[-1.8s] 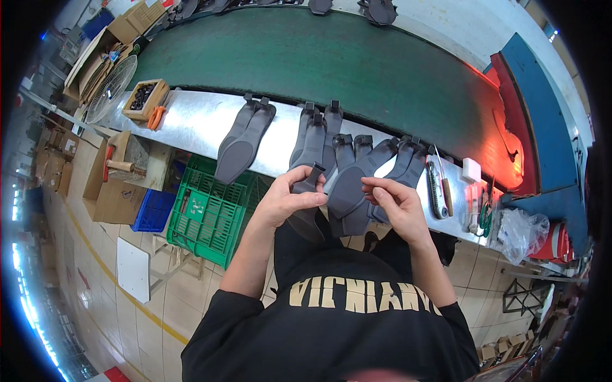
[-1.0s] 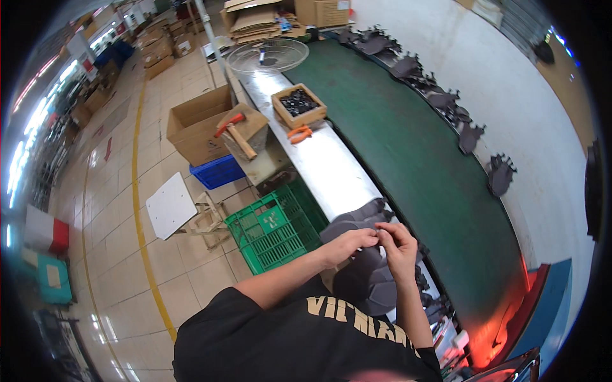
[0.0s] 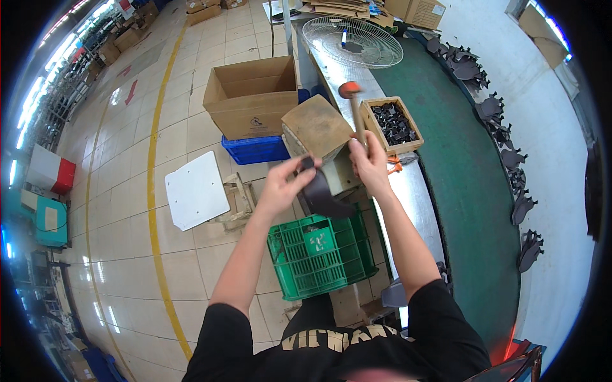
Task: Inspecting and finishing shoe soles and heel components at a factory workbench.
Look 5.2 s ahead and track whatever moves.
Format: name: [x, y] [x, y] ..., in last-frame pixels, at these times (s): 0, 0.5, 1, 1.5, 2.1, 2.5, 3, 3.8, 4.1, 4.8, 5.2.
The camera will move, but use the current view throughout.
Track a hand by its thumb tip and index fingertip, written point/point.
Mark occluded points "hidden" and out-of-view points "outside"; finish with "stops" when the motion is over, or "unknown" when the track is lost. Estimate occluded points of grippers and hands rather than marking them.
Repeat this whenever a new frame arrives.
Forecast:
dark gray heeled shoe sole: [318, 193] [331, 148] [331, 148] [332, 155] [304, 190] [364, 291] [400, 355] [366, 357] [368, 365] [374, 332] [380, 329]
red-headed wooden hammer: [357, 117] [355, 144] [350, 139] [353, 139] [327, 134] [331, 146] stops
thin metal file with brown handle: outside outside outside outside outside outside outside outside [436, 381] outside outside
left hand: [312, 173]/[316, 163] [320, 137]/[325, 127] [322, 135]/[323, 126] [319, 133]/[320, 124] [287, 163]/[295, 161] [369, 259]/[376, 260] [399, 366]/[410, 350] [380, 360]/[392, 343] [381, 370]/[391, 356] [394, 335]/[394, 322] [397, 334]/[392, 325]
right hand: [350, 145]/[350, 137] [348, 162]/[350, 166] [351, 152]/[355, 156] [352, 157]/[355, 157] [338, 164]/[340, 139] [385, 260]/[377, 245] [413, 351]/[415, 344] [434, 378]/[437, 375] [439, 381]/[442, 379] [434, 379]/[436, 376] outside

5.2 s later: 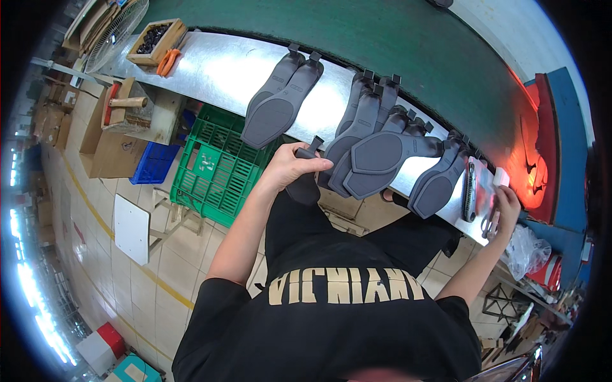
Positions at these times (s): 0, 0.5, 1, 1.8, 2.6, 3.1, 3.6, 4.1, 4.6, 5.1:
dark gray heeled shoe sole: [304, 179] [308, 184] [312, 178] [312, 179] [309, 198] [344, 213] [355, 216] [376, 224] [368, 221] [366, 218]
thin metal file with brown handle: [494, 212] [372, 104] [345, 89] [344, 107] [469, 185] [496, 209] stops
left hand: [328, 165]/[320, 162] [332, 166]/[320, 167] [335, 169]/[318, 169] [333, 166]/[319, 169] [336, 197]/[330, 167] [368, 229]/[361, 196] [378, 232]/[373, 207] [386, 239]/[373, 207] [382, 231]/[373, 203] [381, 229]/[371, 201]
right hand: [500, 191]/[500, 186] [388, 79]/[353, 113] [351, 73]/[326, 114] [337, 83]/[317, 122] [502, 188]/[506, 180] [444, 187]/[447, 164] [369, 198]/[350, 183] [385, 201]/[363, 196] [376, 200]/[360, 184] unknown

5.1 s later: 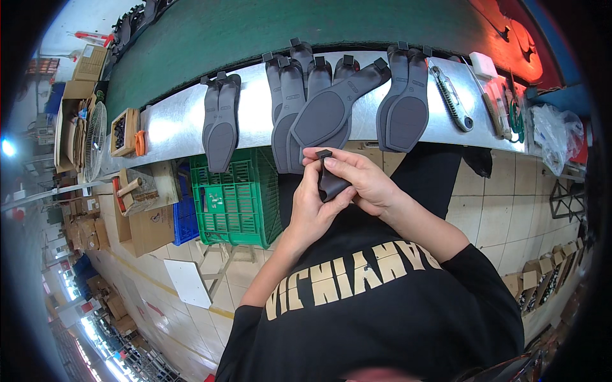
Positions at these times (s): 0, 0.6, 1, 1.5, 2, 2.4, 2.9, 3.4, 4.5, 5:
dark gray heeled shoe sole: [332, 184] [337, 183] [335, 184] [326, 187] [308, 191] [307, 197] [307, 202] [309, 211] [316, 237] [319, 239]
thin metal file with brown handle: [485, 97] [485, 97] [485, 97] [485, 97] [485, 97] [485, 97] [483, 99] [331, 206] [333, 224] [335, 225]
left hand: [351, 187]/[331, 165] [356, 188]/[332, 166] [356, 189]/[332, 165] [346, 189]/[330, 168] [322, 186]/[320, 156] [308, 199]/[305, 159] [314, 204]/[321, 176] [328, 220]/[330, 188] [342, 245]/[333, 228] [343, 251]/[335, 230]

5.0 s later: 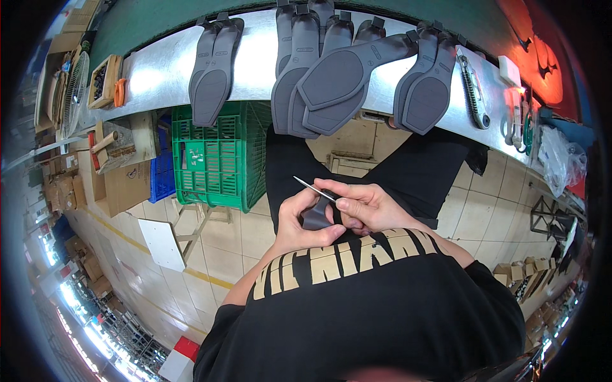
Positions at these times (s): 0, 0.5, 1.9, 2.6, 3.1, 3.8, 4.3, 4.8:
dark gray heeled shoe sole: [317, 216] [318, 215] [302, 177] [289, 176] [252, 143] [190, 76] stops
thin metal file with brown handle: [337, 202] [338, 200] [373, 143] [329, 176] [313, 159] [371, 132] [359, 141] [352, 141]
left hand: [341, 231]/[333, 205] [342, 229]/[335, 206] [284, 152]/[296, 119] [266, 142]/[275, 120] [230, 125]/[238, 108] [260, 92]/[259, 80] [325, 149]/[325, 137] [313, 138]/[310, 134]
right hand: [339, 204]/[318, 183] [339, 207]/[318, 182] [360, 137]/[339, 116] [327, 194]/[326, 179] [315, 159]/[305, 144] [361, 122]/[342, 101] [347, 129]/[332, 112] [337, 141]/[332, 104]

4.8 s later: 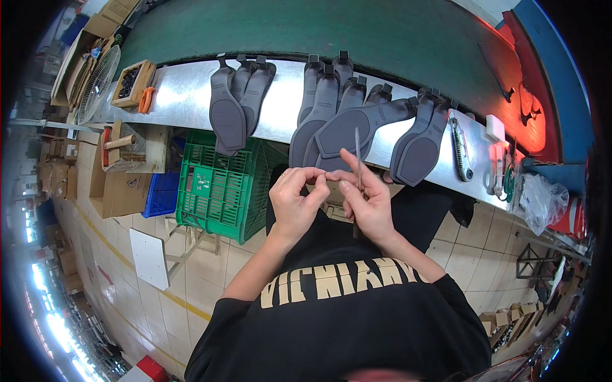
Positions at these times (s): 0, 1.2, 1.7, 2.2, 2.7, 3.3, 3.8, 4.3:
left hand: [323, 180]/[321, 177] [330, 190]/[329, 183] [327, 183]/[326, 178] [318, 187]/[318, 184] [325, 180]/[328, 174] [320, 178]/[324, 176] [334, 190]/[335, 185] [328, 178]/[330, 174]
right hand: [343, 185]/[343, 154] [359, 172]/[344, 156] [353, 176]/[342, 154] [354, 175]/[343, 154] [359, 173]/[345, 152] [346, 191]/[343, 154] [367, 169]/[351, 148] [349, 187]/[349, 151]

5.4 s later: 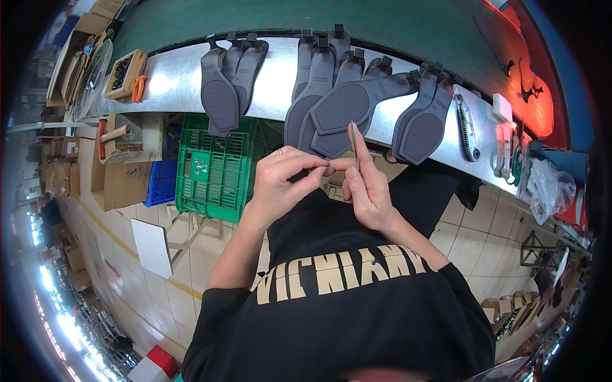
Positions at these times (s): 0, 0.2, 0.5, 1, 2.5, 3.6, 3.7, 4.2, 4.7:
thin metal file with brown handle: [357, 166] [354, 168] [336, 173] [361, 161] [390, 210] [419, 201] [422, 196] [413, 170] [411, 162]
left hand: [320, 170]/[323, 165] [318, 170]/[322, 164] [318, 169]/[314, 169] [322, 182]/[318, 182] [335, 205]/[340, 196] [380, 168]/[382, 169] [388, 169]/[388, 168] [379, 139]/[380, 132] [374, 132]/[374, 128]
right hand: [349, 168]/[353, 126] [346, 171]/[348, 128] [334, 177]/[328, 138] [354, 163]/[356, 123] [397, 189]/[375, 165] [427, 189]/[417, 152] [434, 178]/[419, 146] [423, 146]/[403, 123] [422, 142]/[406, 115]

